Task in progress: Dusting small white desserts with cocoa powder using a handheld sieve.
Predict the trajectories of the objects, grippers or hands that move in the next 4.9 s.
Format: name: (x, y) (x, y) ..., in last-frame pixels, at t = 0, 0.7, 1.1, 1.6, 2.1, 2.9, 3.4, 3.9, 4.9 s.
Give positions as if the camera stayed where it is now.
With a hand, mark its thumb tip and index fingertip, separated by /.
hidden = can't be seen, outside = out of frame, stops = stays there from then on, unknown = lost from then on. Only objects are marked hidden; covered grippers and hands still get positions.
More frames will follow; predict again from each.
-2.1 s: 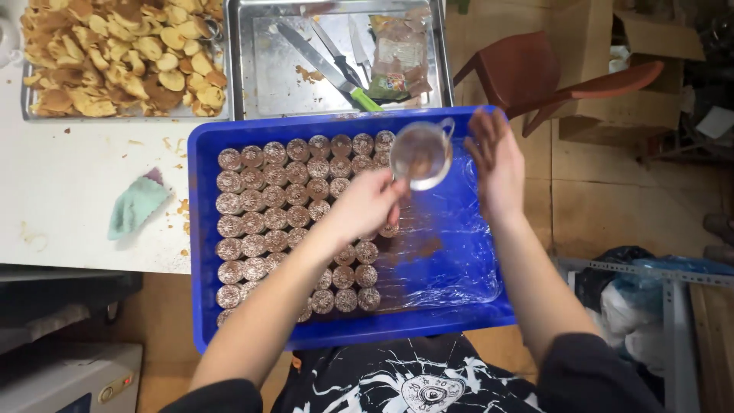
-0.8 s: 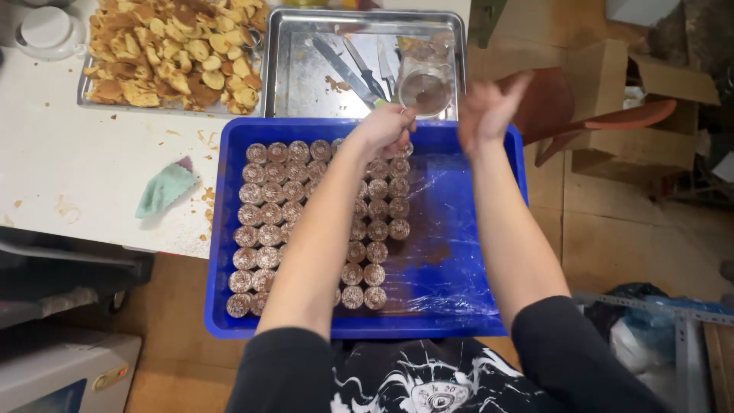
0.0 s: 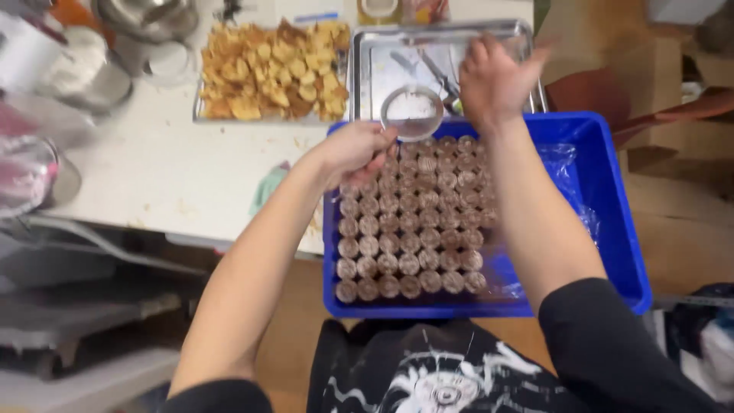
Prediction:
small round metal sieve: (412, 114) (382, 190) (358, 217) (342, 240) (366, 230) (360, 262) (597, 301) (594, 255) (618, 148)
left hand: (399, 128)/(395, 151) (336, 214)/(334, 229) (329, 242)/(328, 261) (343, 255)/(344, 271) (355, 258)/(364, 271) (362, 280)/(372, 292) (607, 329)/(613, 334) (635, 277)/(641, 277) (491, 253)/(477, 289)
right hand: (532, 35)/(483, 59) (513, 102)/(430, 80) (456, 139)/(393, 129) (456, 157)/(397, 155) (433, 176)/(409, 195) (675, 324)/(615, 286) (643, 373)/(604, 355) (638, 301)/(625, 296) (665, 173)/(664, 175)

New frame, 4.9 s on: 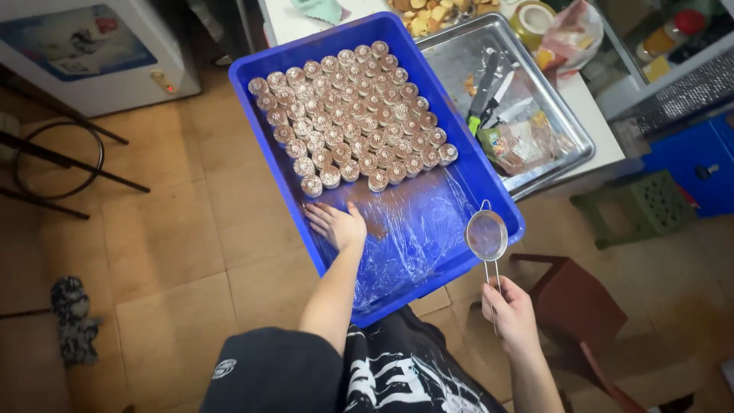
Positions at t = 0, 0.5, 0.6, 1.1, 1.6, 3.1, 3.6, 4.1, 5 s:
small round metal sieve: (486, 235) (482, 184) (484, 183) (506, 173) (521, 173) (464, 193) (467, 188) (439, 208) (435, 206)
left hand: (352, 206)/(315, 206) (377, 212)/(353, 189) (389, 220)/(365, 195) (437, 203)/(406, 187) (473, 212)/(457, 194) (363, 211)/(365, 215) (380, 213)/(367, 194) (401, 258)/(382, 235) (362, 252)/(366, 254)
right hand: (485, 287)/(484, 289) (496, 237)/(494, 240) (499, 232)/(498, 235) (518, 223)/(517, 225) (530, 227)/(528, 228) (483, 240)/(485, 244) (485, 236)/(487, 241) (473, 232)/(482, 225) (467, 224)/(463, 204)

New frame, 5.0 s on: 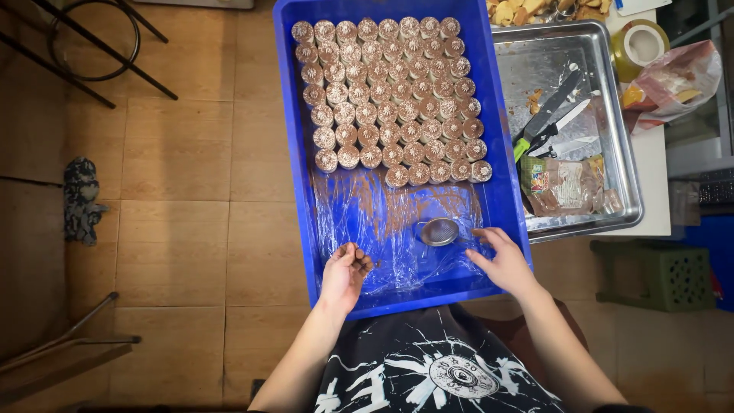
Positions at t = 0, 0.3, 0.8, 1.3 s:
left hand: (351, 246)/(354, 249) (355, 244)/(357, 252) (381, 256)/(381, 250) (374, 278)/(367, 210)
right hand: (466, 256)/(472, 233) (456, 258)/(460, 240) (412, 262)/(415, 241) (385, 277)/(406, 213)

